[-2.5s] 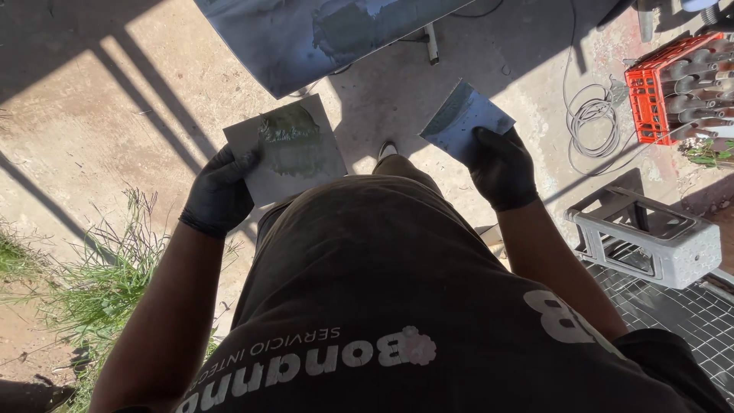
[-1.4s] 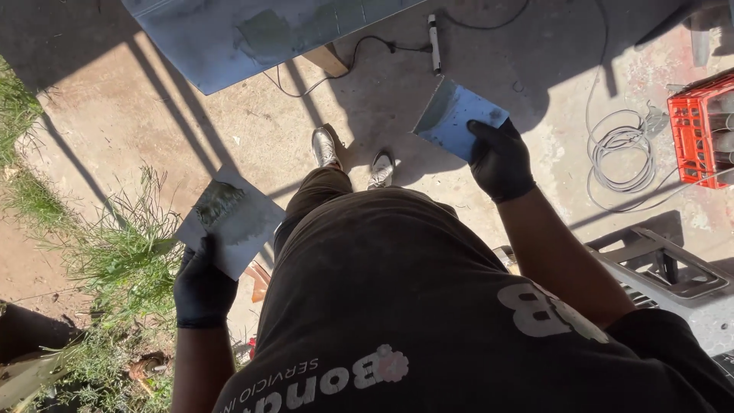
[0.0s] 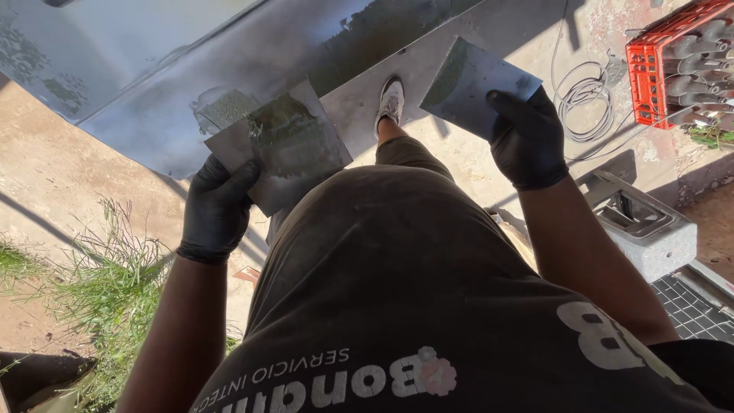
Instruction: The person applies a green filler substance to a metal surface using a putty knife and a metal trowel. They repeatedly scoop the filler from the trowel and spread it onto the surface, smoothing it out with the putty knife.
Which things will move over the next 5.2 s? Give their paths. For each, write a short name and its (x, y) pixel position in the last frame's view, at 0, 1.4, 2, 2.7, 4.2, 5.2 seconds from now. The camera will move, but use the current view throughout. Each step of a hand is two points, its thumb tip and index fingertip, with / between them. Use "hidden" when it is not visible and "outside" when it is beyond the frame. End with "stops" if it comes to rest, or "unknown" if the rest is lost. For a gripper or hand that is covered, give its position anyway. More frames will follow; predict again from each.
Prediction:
wide metal trowel plate with green filler: (281, 147) (252, 163) (215, 149) (215, 148) (218, 182) (230, 190)
small metal putty knife blade: (477, 87) (486, 97) (475, 117) (461, 132) hidden (448, 32)
left hand: (253, 170)/(248, 140) (235, 186)/(229, 163) (200, 181)/(185, 159) (197, 178)/(183, 157) (203, 218)/(186, 193) (216, 222)/(205, 198)
right hand: (493, 99)/(501, 74) (494, 103)/(506, 82) (481, 125)/(489, 107) (467, 141)/(472, 125) unknown

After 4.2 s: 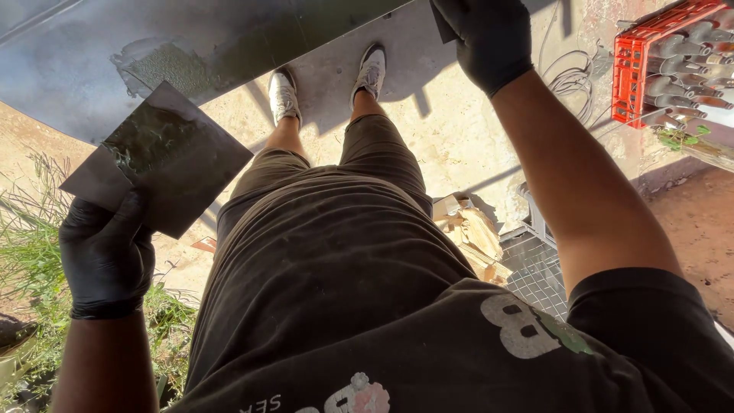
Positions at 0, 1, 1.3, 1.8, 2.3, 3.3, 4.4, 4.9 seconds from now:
wide metal trowel plate with green filler: (161, 158) (177, 169) (165, 171) (189, 162) (185, 161) (190, 169) (194, 172) (266, 142)
small metal putty knife blade: hidden (448, 1) (452, 6) (446, 82) (511, 8) outside (439, 12) (422, 14)
left hand: (140, 202)/(118, 170) (158, 207)/(143, 178) (142, 212)/(125, 179) (163, 198)/(148, 162) (160, 200)/(144, 164) (167, 206)/(154, 175) (173, 210)/(160, 176) (220, 152)/(226, 134)

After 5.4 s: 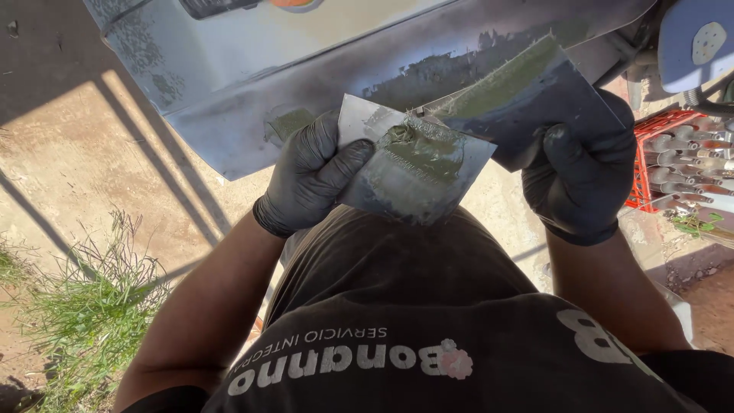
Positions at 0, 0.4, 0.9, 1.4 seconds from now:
wide metal trowel plate with green filler: (411, 158) (433, 172) (519, 135) outside
small metal putty knife blade: (522, 101) (552, 148) (608, 173) outside
left hand: (364, 145)/(371, 125) (383, 149)/(393, 123) (468, 117)/(472, 84) (726, 165)/outside
right hand: (553, 130)/(538, 102) (566, 189)/(571, 152) (606, 186)/(626, 170) outside

